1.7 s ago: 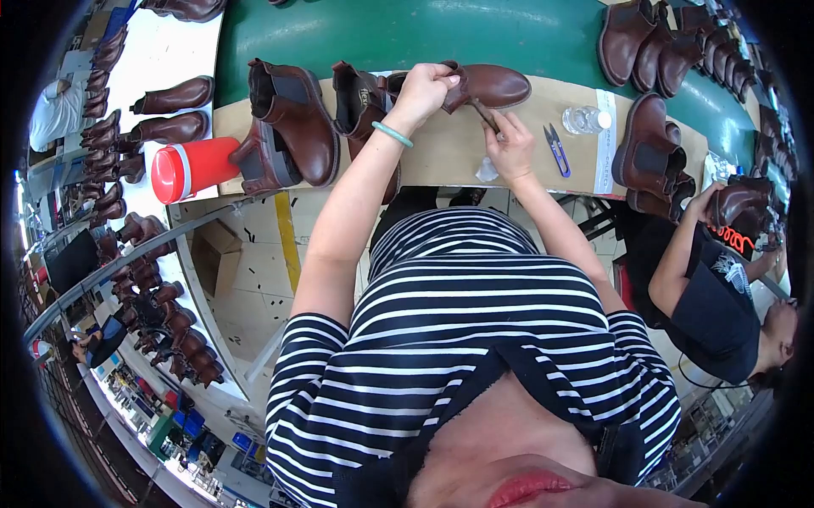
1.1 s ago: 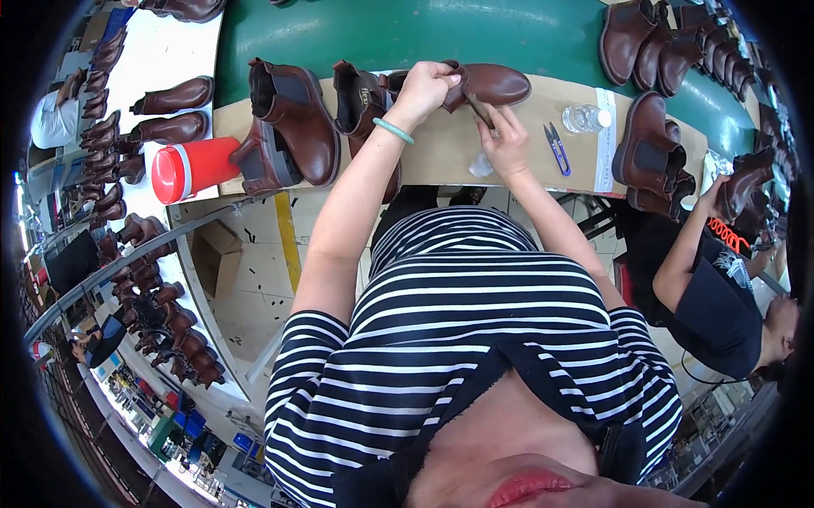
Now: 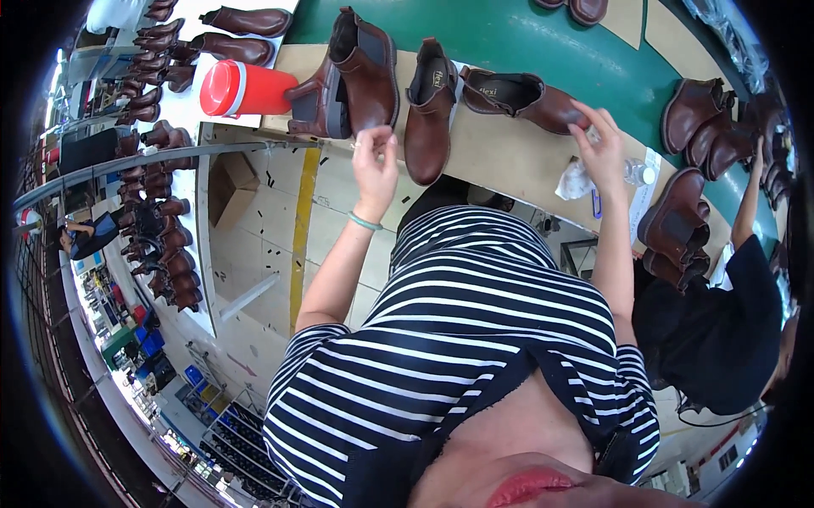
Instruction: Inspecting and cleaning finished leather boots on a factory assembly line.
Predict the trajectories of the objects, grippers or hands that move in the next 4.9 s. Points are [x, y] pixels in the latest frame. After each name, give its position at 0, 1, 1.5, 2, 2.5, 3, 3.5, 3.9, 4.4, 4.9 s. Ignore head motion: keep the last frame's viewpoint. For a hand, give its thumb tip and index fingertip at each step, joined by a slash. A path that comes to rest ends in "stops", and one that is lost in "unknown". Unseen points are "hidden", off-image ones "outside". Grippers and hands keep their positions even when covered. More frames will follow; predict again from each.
brown leather ankle boot: [524, 100] [518, 106] [531, 94] [614, 115] [674, 77] [668, 99] stops
brown leather ankle boot: [430, 114] [469, 106] [468, 104] [583, 74] [639, 54] [647, 69] stops
brown leather ankle boot: [551, 4] [551, 4] [551, 4] [551, 4] outside outside [486, 84] [510, 97] stops
brown leather ankle boot: [588, 9] [588, 9] [588, 9] [588, 9] outside outside [524, 109] [541, 111] stops
white cloth: [574, 182] [545, 163] [527, 157] [627, 126] [640, 96] [542, 211] [598, 210] [615, 201] [610, 199] [607, 193]
small clear plastic bottle: [637, 173] [637, 173] [637, 173] [637, 173] [637, 173] [637, 173] [637, 173] [637, 173] [636, 177] [668, 153]
left hand: [397, 141]/[396, 135] [473, 136]/[445, 97] [448, 144]/[446, 131] [451, 132]/[454, 122] outside outside [517, 92]/[508, 85] [586, 142]/[608, 122] [621, 172]/[642, 168] [649, 169]/[659, 174]
right hand: [574, 126]/[574, 105] [538, 116]/[532, 77] [505, 116]/[510, 95] [624, 82]/[636, 78] [655, 73]/[665, 59] [563, 183]/[560, 172] [625, 203]/[637, 195] [642, 187]/[646, 183] [636, 189]/[641, 186] [629, 190]/[639, 179]

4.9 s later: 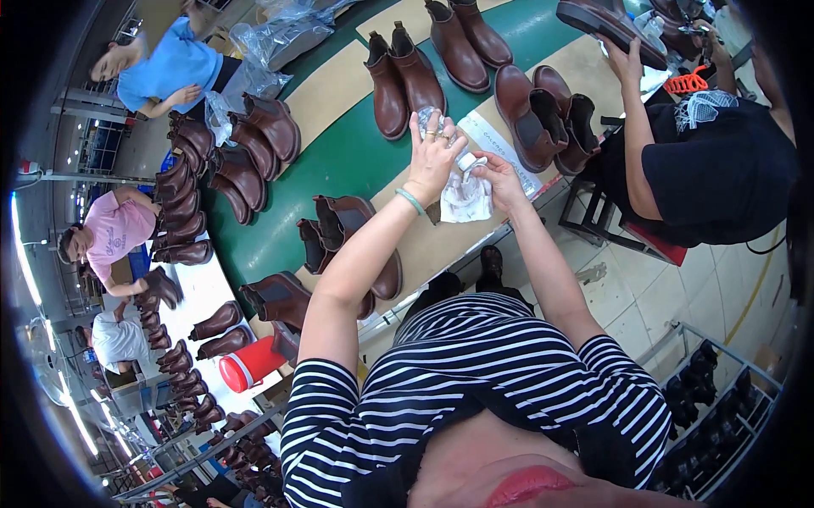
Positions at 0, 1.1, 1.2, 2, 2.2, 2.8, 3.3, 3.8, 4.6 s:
brown leather ankle boot: [320, 251] [320, 251] [320, 251] [337, 273] [340, 271] [339, 273] [334, 263] stops
brown leather ankle boot: [356, 235] [356, 235] [356, 235] [356, 235] [356, 235] [356, 235] [356, 235] [357, 246] [337, 239]
white cloth: [466, 197] [464, 237] [460, 232] [338, 222] [347, 230] [335, 235] [420, 219] [410, 224] [360, 191]
small clear plastic bottle: [434, 127] [481, 150] stops
thin pale stick: hidden [381, 207] [300, 232] hidden hidden hidden hidden hidden hidden
left hand: [451, 148]/[460, 138] [412, 206]/[406, 190] [330, 214]/[321, 203] [324, 224]/[316, 210] [324, 220]/[319, 213] [322, 219]/[317, 215] [302, 191]/[311, 199] [322, 216]/[305, 203] [299, 219]/[305, 220]
right hand: [472, 172]/[470, 154] [463, 195]/[459, 188] [428, 197]/[426, 192] [305, 210]/[312, 198] [317, 213]/[319, 199] [304, 216]/[305, 200] [393, 192]/[393, 187] [374, 206]/[375, 205] [325, 189]/[328, 186]

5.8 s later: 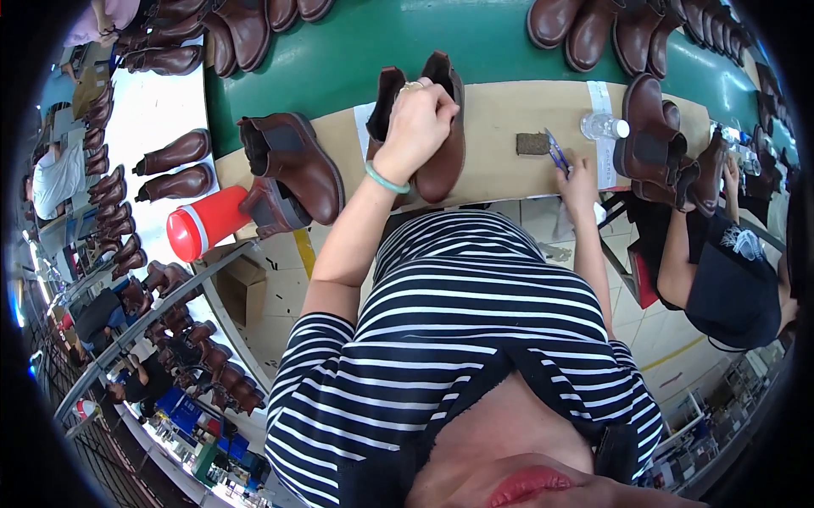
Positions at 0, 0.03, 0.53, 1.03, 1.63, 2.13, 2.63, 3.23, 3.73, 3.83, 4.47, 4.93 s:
brown leather ankle boot: [387, 121] [387, 121] [387, 121] [387, 121] [387, 121] [387, 121] [387, 121] [387, 121] [397, 136] [398, 133] [395, 123] [401, 140]
brown leather ankle boot: [441, 133] [444, 135] [443, 137] [441, 139] [443, 139] [447, 124] [441, 132] [441, 132] [441, 132] [441, 132] [425, 150] [433, 135]
white cloth: [579, 216] [576, 217] [563, 213] [554, 197] [556, 193] [548, 197] [565, 197] [563, 200] [571, 201] [568, 199] [470, 197] [444, 184]
purple thread snips: [557, 152] [557, 153] [554, 140] [494, 130] [483, 126] [489, 128] [566, 135] [565, 141] [562, 154] [556, 158] stops
left hand: [456, 108]/[448, 100] [453, 107]/[446, 103] [444, 105]/[439, 105] [451, 105]/[446, 103] [457, 104]/[451, 104] [463, 109]/[458, 106] [523, 211]/[524, 200] [377, 163]/[363, 151] [373, 136]/[373, 129] [375, 134]/[376, 127] [382, 139]/[383, 139] [388, 141]/[382, 119]
right hand: [562, 171]/[567, 156] [560, 171]/[568, 157] [559, 158]/[551, 149] [505, 146]/[500, 121] [494, 135]/[493, 118] [502, 137]/[502, 119] [561, 140]/[574, 133] [561, 149]/[573, 140] [574, 151]/[578, 144] [573, 144]/[576, 138] [431, 136]/[427, 125] [413, 130]/[415, 123]

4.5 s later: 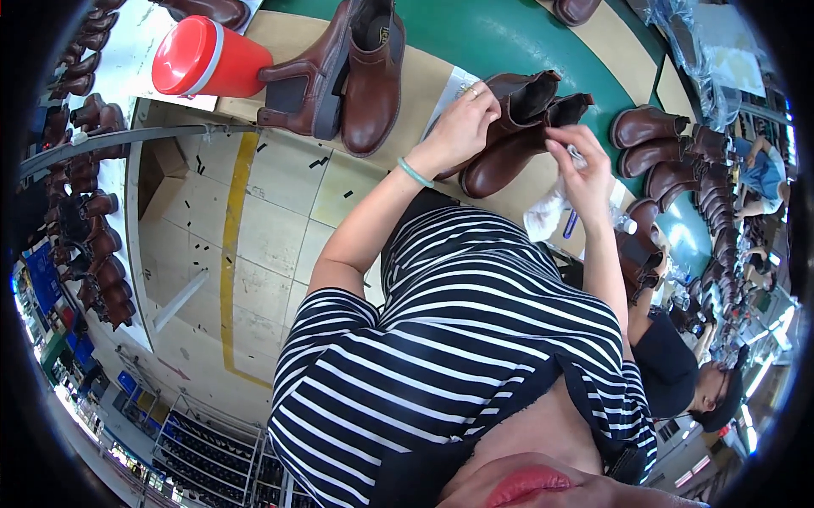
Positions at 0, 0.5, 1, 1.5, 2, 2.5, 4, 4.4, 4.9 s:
brown leather ankle boot: [499, 108] [488, 123] [480, 138] [474, 125] [462, 121] [459, 125] [457, 119] [477, 113] [526, 112]
brown rubber cleaning block: [565, 197] [565, 197] [565, 197] [561, 197] [593, 129] [535, 96] [649, 159] [572, 191] [539, 185]
white cloth: [547, 212] [511, 187] [506, 180] [565, 249] [574, 200] [565, 179] [627, 222] [551, 242] [515, 233]
thin pale stick: hidden hidden [502, 68] hidden hidden hidden [423, 63] [438, 59] [470, 72]
left hand: [493, 113]/[492, 113] [496, 119]/[515, 100] [509, 135]/[511, 120] [487, 120]/[480, 110] [494, 116]/[494, 106] [492, 118]/[500, 107] [453, 119]/[447, 104] [452, 100]/[457, 95] [534, 96]/[518, 103]
right hand: [550, 146]/[550, 134] [518, 126]/[520, 122] [517, 121]/[522, 130] [568, 205]/[575, 188] [587, 144]/[597, 130] [539, 111]/[538, 92] [634, 169]/[637, 163] [566, 199]/[566, 195] [530, 186]/[528, 183]

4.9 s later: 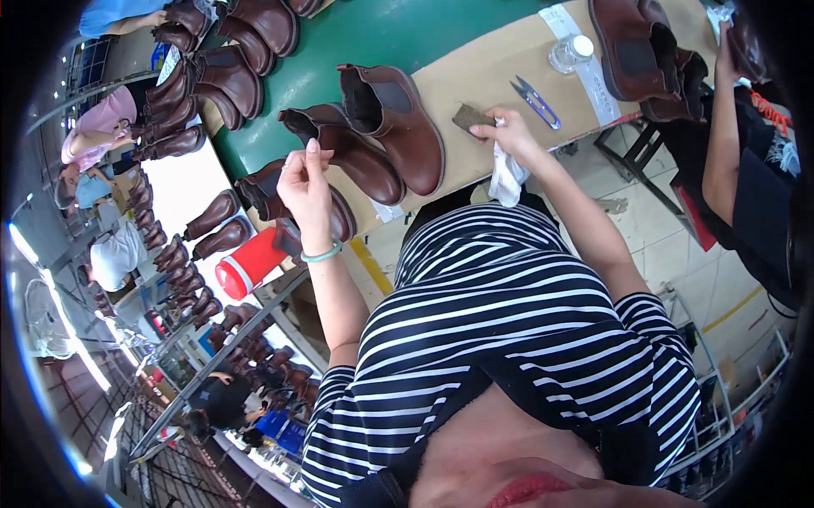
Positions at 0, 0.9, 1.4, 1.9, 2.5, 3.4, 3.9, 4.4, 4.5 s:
brown leather ankle boot: [397, 127] [396, 128] [398, 127] [397, 129] [395, 127] [386, 126] stops
brown rubber cleaning block: [473, 121] [425, 125] [420, 122] [413, 119] [441, 109] [481, 97] stops
white cloth: [507, 175] [470, 179] [476, 170] [468, 170] [471, 133] [396, 149] [401, 150] stops
thin pale stick: [305, 165] [338, 130] [343, 124] [342, 124] [331, 113] hidden hidden hidden hidden
left hand: [315, 146]/[322, 156] [388, 122]/[378, 123] [387, 116]/[377, 116] [380, 116]/[367, 115] [373, 93]/[373, 95] [362, 92]/[368, 95] stops
right hand: [470, 130]/[475, 124] [434, 135]/[432, 124] [437, 131]/[436, 120] [432, 129]/[428, 118] [465, 85]/[460, 63] [380, 102]/[382, 97] [382, 101]/[380, 97] [384, 97]/[385, 93] [378, 101]/[378, 98]

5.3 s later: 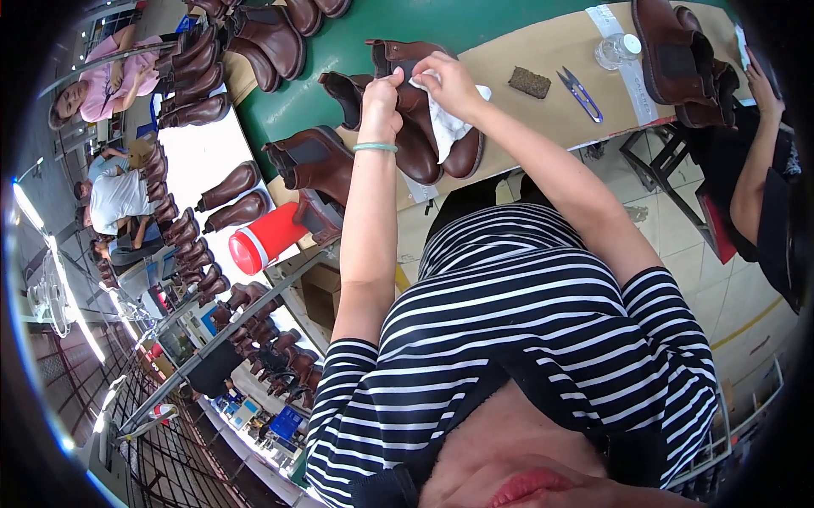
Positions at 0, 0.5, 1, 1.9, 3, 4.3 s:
brown leather ankle boot: [357, 110] [357, 110] [357, 110] [357, 110] [403, 115] [425, 28]
brown leather ankle boot: [425, 102] [423, 101] [421, 103] [440, 107] [456, 112] [488, 30]
white cloth: [449, 122] [447, 124] [441, 122] [500, 94] [390, 18] [510, 24]
left hand: [396, 66]/[405, 67] [397, 66]/[407, 67] [395, 68]/[403, 69] [424, 84]/[421, 73] [434, 105]/[433, 79] [373, 109]/[341, 95]
right hand: [421, 73]/[421, 70] [422, 71]/[422, 70] [420, 71]/[421, 68] [486, 50]/[486, 44] [380, 64]/[381, 59] outside

